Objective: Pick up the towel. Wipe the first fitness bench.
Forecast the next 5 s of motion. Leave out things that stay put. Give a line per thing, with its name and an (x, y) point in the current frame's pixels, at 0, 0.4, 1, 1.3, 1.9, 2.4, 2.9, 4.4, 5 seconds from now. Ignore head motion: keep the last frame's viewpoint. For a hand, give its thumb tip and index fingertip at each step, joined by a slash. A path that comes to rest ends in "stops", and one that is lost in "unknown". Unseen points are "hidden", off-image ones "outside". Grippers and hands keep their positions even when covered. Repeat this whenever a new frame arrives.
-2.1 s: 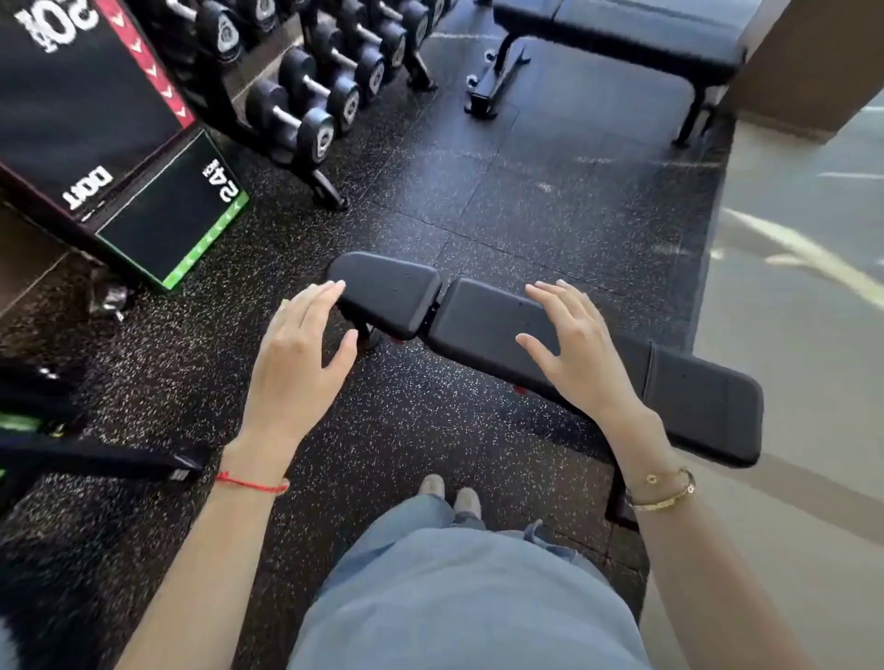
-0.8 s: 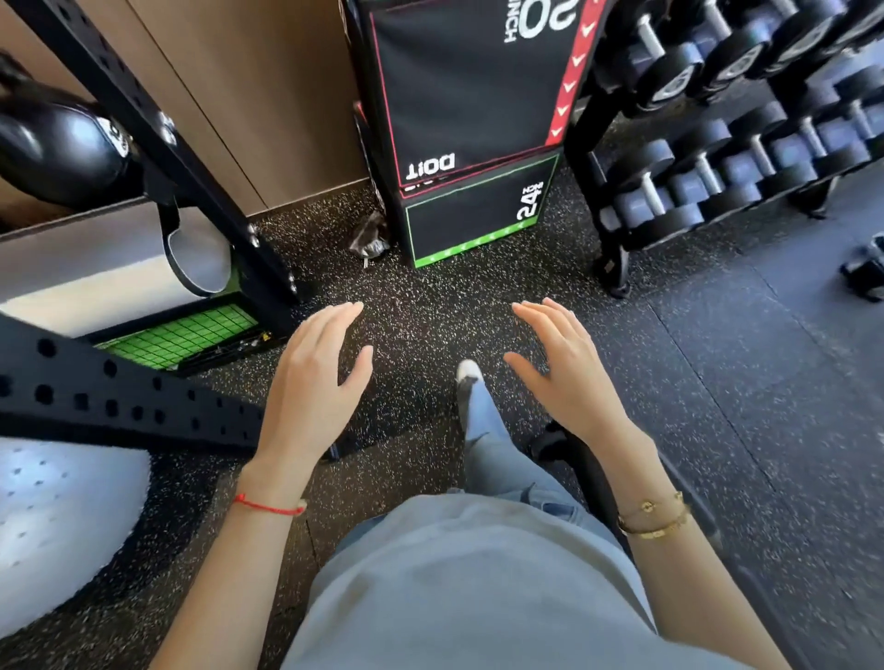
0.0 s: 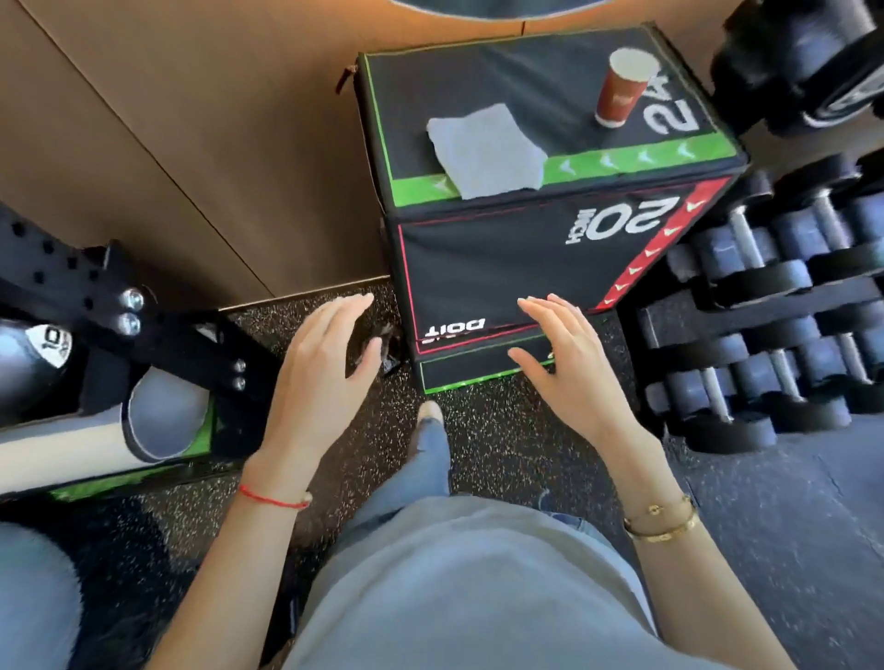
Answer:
white towel: (486, 152) (486, 152) (485, 153) (485, 154) (529, 172) (527, 321) (540, 643) outside outside
left hand: (370, 339)/(366, 298) (377, 176)/(375, 143) (412, 160)/(407, 139) (414, 161)/(410, 143) (440, 153)/(440, 135) (440, 233)/(462, 215) (483, 451)/(519, 439) outside outside
right hand: (517, 350)/(524, 304) (485, 197)/(497, 160) (459, 179)/(468, 131) (469, 168)/(472, 146) (515, 168)/(520, 148) (509, 306)/(533, 293) (529, 623)/(570, 624) outside outside

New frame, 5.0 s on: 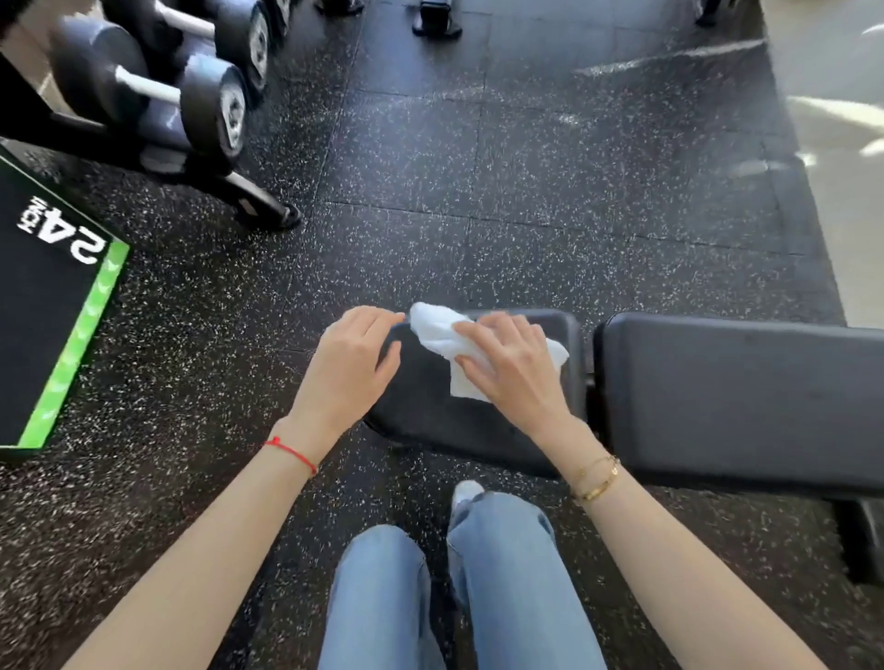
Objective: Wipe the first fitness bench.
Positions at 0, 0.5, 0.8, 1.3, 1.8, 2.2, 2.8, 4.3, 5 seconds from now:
white towel: (483, 351) (475, 365) (479, 405) (496, 403) (493, 397) (465, 413) (505, 368) (473, 313) (468, 317)
left hand: (392, 346)/(395, 322) (389, 361)/(391, 336) (389, 353)/(390, 328) (386, 354)/(385, 326) (380, 356)/(382, 327) (379, 356)/(378, 327) stops
right hand: (465, 357)/(467, 334) (456, 375)/(459, 333) (456, 423)/(450, 378) (472, 419)/(467, 373) (469, 413)/(465, 365) (436, 436)/(430, 389) (476, 377)/(480, 334) (448, 311)/(440, 306) (442, 311)/(443, 310)

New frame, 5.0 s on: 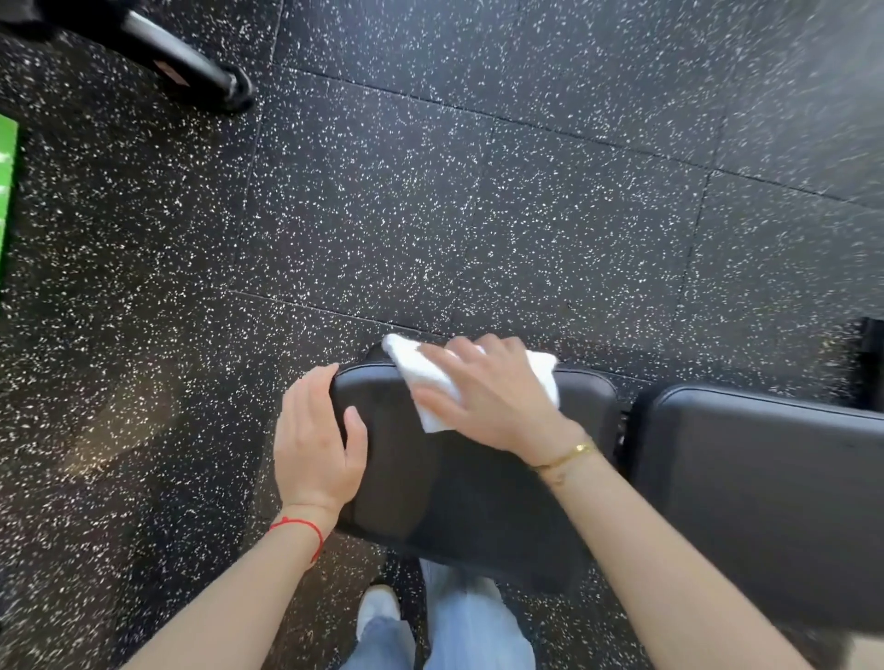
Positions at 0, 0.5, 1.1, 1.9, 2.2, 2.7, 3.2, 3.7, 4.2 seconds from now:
white towel: (463, 381) (535, 390) (477, 449) (486, 538) (426, 513) (547, 521) (499, 431) (477, 558) (505, 557)
left hand: (346, 406)/(330, 368) (346, 407)/(332, 368) (347, 410)/(349, 374) (321, 469)/(338, 442) (320, 469)/(337, 443) (344, 470)/(350, 440) (353, 475)/(351, 426) (349, 455)/(353, 424) (339, 457)/(349, 430)
right hand: (422, 384)/(429, 350) (499, 400)/(498, 360) (433, 471)/(432, 405) (426, 539)/(456, 504) (369, 522)/(392, 485) (498, 516)/(517, 467) (448, 432)/(456, 382) (430, 566)/(438, 516) (443, 555)/(469, 520)

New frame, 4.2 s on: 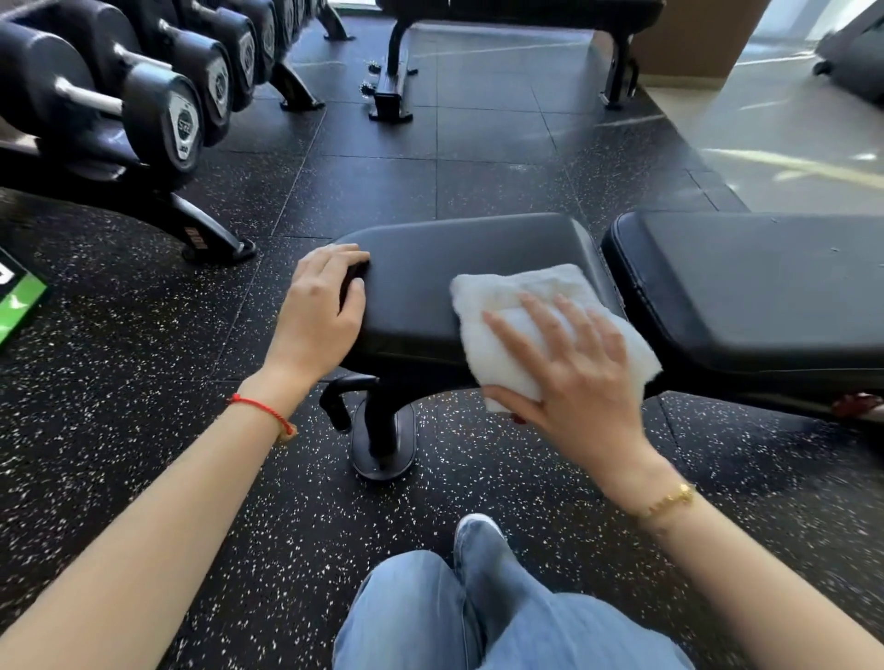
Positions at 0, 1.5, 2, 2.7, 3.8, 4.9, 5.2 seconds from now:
white towel: (548, 336) (774, 333) (745, 287) (696, 238) (755, 242) (791, 344) (785, 345)
left hand: (352, 283)/(360, 260) (632, 282)/(614, 252) (611, 274)/(590, 246) (595, 277)/(573, 243) (672, 280)/(651, 249) (655, 292)/(641, 277) (677, 293)/(664, 278)
right hand: (484, 381)/(497, 315) (754, 349)/(716, 292) (725, 289)/(699, 249) (663, 230)/(647, 205) (722, 235)/(702, 212) (747, 386)/(741, 326) (746, 391)/(746, 330)

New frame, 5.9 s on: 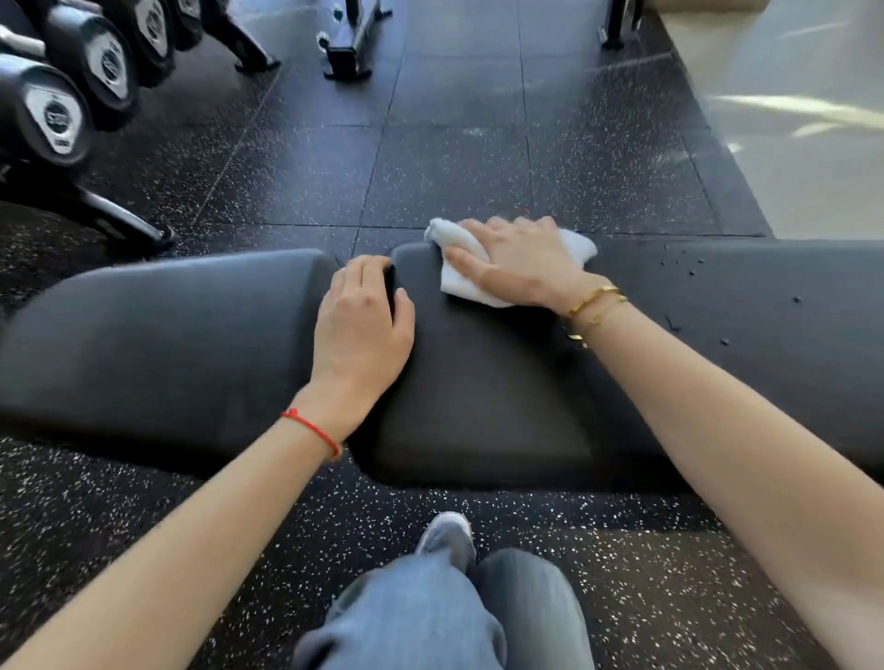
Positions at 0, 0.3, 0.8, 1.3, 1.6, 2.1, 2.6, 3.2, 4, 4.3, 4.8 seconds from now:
white towel: (503, 260) (526, 257) (482, 255) (489, 257) (597, 252) (625, 251) (636, 250) (656, 253) (673, 270) (690, 333) (731, 452)
left hand: (396, 292)/(384, 269) (407, 276)/(386, 252) (409, 281)/(387, 255) (406, 279)/(384, 257) (414, 274)/(385, 255) (427, 267)/(395, 245) (448, 279)/(428, 246) (447, 278)/(430, 244) (472, 273)/(465, 241) (489, 284)/(487, 250) (504, 377)/(501, 332)
right hand: (450, 249)/(459, 230) (483, 243)/(484, 242) (444, 243)/(448, 255) (448, 249)/(450, 254) (554, 247)/(547, 257) (588, 252)/(568, 256) (599, 247)/(583, 253) (614, 246)/(601, 255) (632, 278)/(605, 247) (654, 372)/(613, 311) (664, 501)/(654, 420)

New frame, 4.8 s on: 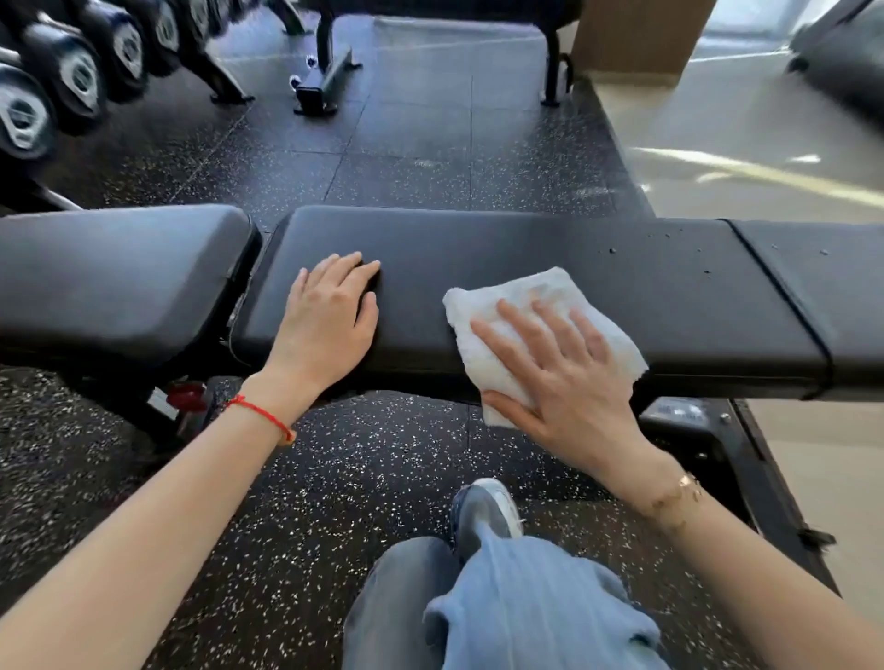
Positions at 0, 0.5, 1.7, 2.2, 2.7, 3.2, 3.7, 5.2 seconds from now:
white towel: (539, 344) (577, 344) (588, 290) (665, 259) (694, 276) (717, 305) (639, 271) (622, 217)
left hand: (368, 292)/(373, 261) (364, 295)/(373, 264) (385, 290)/(382, 265) (519, 274)/(492, 243) (517, 278)/(493, 247) (514, 278)/(492, 247) (514, 263)/(494, 242) (501, 248)/(472, 228)
right hand: (488, 385)/(486, 326) (515, 389)/(530, 328) (537, 288)/(526, 258) (622, 259)/(610, 231) (654, 281)/(636, 246) (677, 317)/(650, 272) (606, 283)/(576, 251) (588, 208)/(567, 226)

